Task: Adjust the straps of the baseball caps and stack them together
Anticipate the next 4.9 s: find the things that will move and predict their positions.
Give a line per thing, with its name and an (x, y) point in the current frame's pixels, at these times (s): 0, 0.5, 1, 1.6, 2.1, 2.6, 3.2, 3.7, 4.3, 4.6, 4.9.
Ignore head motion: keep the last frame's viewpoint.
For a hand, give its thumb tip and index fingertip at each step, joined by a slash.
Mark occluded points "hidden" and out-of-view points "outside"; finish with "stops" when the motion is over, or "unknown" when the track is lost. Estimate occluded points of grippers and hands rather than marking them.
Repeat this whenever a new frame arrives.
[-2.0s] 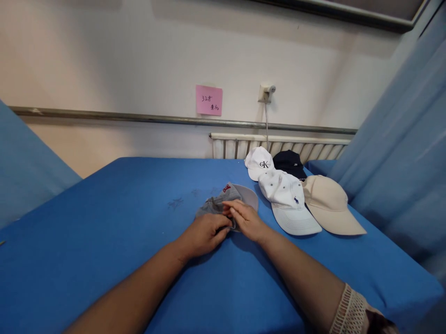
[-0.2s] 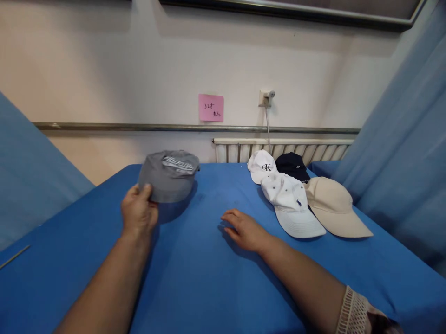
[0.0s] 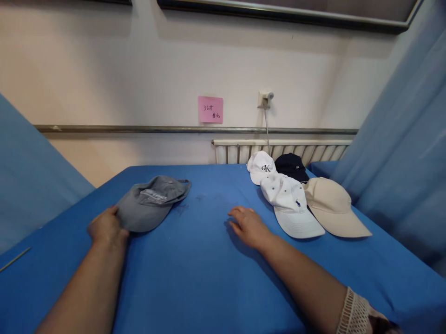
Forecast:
pale blue Polo baseball cap: (290, 202) (289, 197) (232, 200) (244, 199) (245, 198) (245, 199) stops
left hand: (126, 193)/(127, 198) (158, 199)/(157, 191) (207, 214)/(203, 197) (219, 228)/(229, 221) (222, 222)/(224, 219) (215, 221)/(218, 219) (223, 222)/(223, 219) (228, 228)/(227, 226) (220, 227)/(226, 209) (221, 224)/(226, 221) (217, 219)/(221, 219)
right hand: (233, 221)/(228, 214) (278, 201)/(275, 199) (250, 204)/(244, 204) (232, 226)/(224, 224) (233, 225)/(226, 218) (231, 227)/(225, 214) (228, 225)/(229, 218) (228, 226)/(226, 225) (226, 232)/(220, 219) (225, 229)/(225, 223) (227, 229)/(224, 224)

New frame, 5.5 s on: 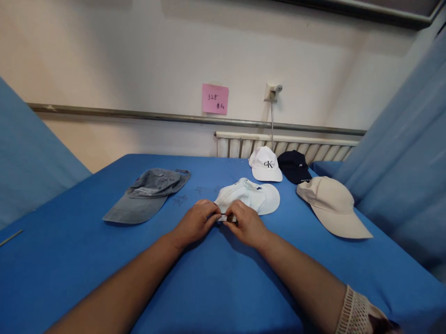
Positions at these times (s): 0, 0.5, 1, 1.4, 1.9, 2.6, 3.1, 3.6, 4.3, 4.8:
pale blue Polo baseball cap: (246, 197) (240, 202) (234, 179) (225, 183) (148, 162) (141, 187) stops
white CK baseball cap: (266, 164) (266, 164) (266, 164) (266, 164) (266, 164) (266, 164) (260, 162) (241, 210) (247, 202) (247, 201)
left hand: (221, 216)/(222, 219) (192, 202)/(200, 199) (199, 196)/(201, 191) (218, 206)/(209, 199) (135, 182)/(130, 177) (160, 198)/(158, 189) (208, 214)/(212, 210) (211, 213)/(207, 203) (229, 232)/(230, 229) (224, 219)/(225, 221)
right hand: (227, 222)/(227, 217) (269, 190)/(274, 184) (262, 190)/(262, 185) (232, 210)/(233, 194) (224, 220)/(225, 217) (259, 189)/(261, 186) (266, 179)/(268, 177) (278, 192)/(279, 186) (234, 226)/(230, 222) (222, 232)/(224, 224)

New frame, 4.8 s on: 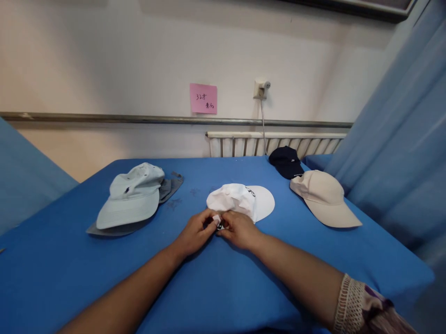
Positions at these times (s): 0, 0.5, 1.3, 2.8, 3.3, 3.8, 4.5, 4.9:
white CK baseball cap: (239, 201) (239, 201) (233, 207) (119, 184) (119, 189) (119, 193) stops
beige baseball cap: (324, 197) (324, 197) (324, 197) (324, 197) (324, 197) (320, 190) (234, 186) (227, 203)
left hand: (218, 220)/(219, 223) (217, 227)/(221, 223) (185, 216)/(196, 211) (100, 215)/(94, 213) unknown
right hand: (218, 233)/(219, 225) (219, 234)/(218, 225) (262, 191)/(267, 190) (231, 219)/(231, 222) (235, 213)/(238, 215) (340, 224)/(334, 203) (276, 208)/(266, 195) (268, 188)/(263, 176)

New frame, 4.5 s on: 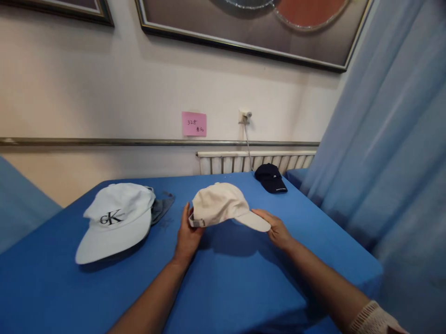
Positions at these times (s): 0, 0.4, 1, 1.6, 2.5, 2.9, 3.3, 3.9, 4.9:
beige baseball cap: (225, 205) (219, 221) (229, 213) (226, 208) (225, 210) (225, 210) (226, 211) (227, 211) (200, 218)
left hand: (206, 223)/(192, 206) (198, 230)/(201, 220) (205, 232)/(208, 228) (214, 235)/(216, 228) (214, 234)/(210, 239) (216, 236)/(213, 241) (207, 226)/(207, 232) (209, 236)/(209, 237) (175, 219)/(181, 210)
right hand: (261, 223)/(253, 212) (255, 205)/(251, 194) (221, 218)/(220, 220) (217, 221)/(215, 229) (217, 222)/(213, 230) (213, 225)/(210, 233) (220, 218)/(215, 225) (217, 223)/(215, 224) (236, 208)/(229, 210)

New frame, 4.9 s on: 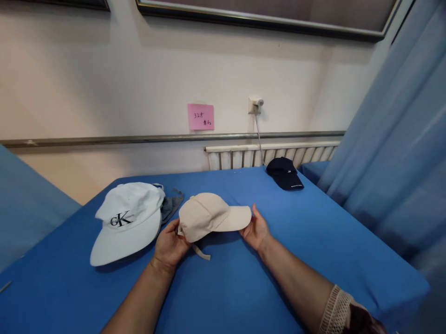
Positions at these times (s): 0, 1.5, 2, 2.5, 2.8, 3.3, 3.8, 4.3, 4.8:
beige baseball cap: (210, 216) (128, 213) stops
navy baseball cap: (284, 173) (284, 173) (286, 172) (281, 175) (241, 194) (240, 210) (244, 209) (246, 211) (247, 211)
left hand: (184, 219)/(190, 209) (88, 256)/(88, 255) (219, 229)/(217, 228) (235, 228)/(234, 229) (219, 217)/(224, 216) (219, 223)/(217, 216) (221, 225)/(216, 218) (232, 238)/(234, 233) (228, 233)/(229, 225)
right hand: (248, 207)/(241, 209) (236, 224)/(237, 222) (290, 186)/(293, 182) (292, 188)/(295, 186) (275, 202)/(275, 199) (262, 218)/(259, 209) (232, 231)/(229, 225) (236, 238)/(230, 225) (240, 234)/(231, 224)

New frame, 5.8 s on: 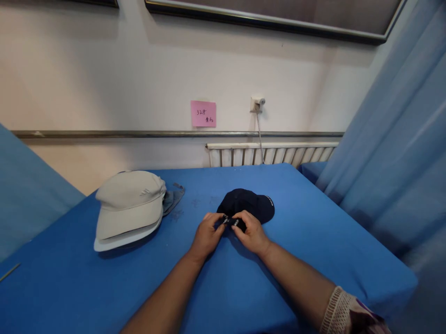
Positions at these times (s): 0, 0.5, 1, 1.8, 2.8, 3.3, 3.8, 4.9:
navy baseball cap: (245, 204) (243, 207) (244, 206) (230, 213) (142, 130) (126, 192) stops
left hand: (226, 225)/(228, 221) (223, 226)/(225, 224) (210, 226)/(214, 221) (196, 214)/(198, 207) (122, 157)/(122, 153) (102, 215)/(99, 209) unknown
right hand: (233, 227)/(232, 221) (228, 230)/(227, 220) (232, 229)/(231, 222) (262, 202)/(261, 206) (235, 229)/(233, 230) (238, 226)/(236, 227) (239, 220)/(240, 220) (251, 206)/(245, 222)

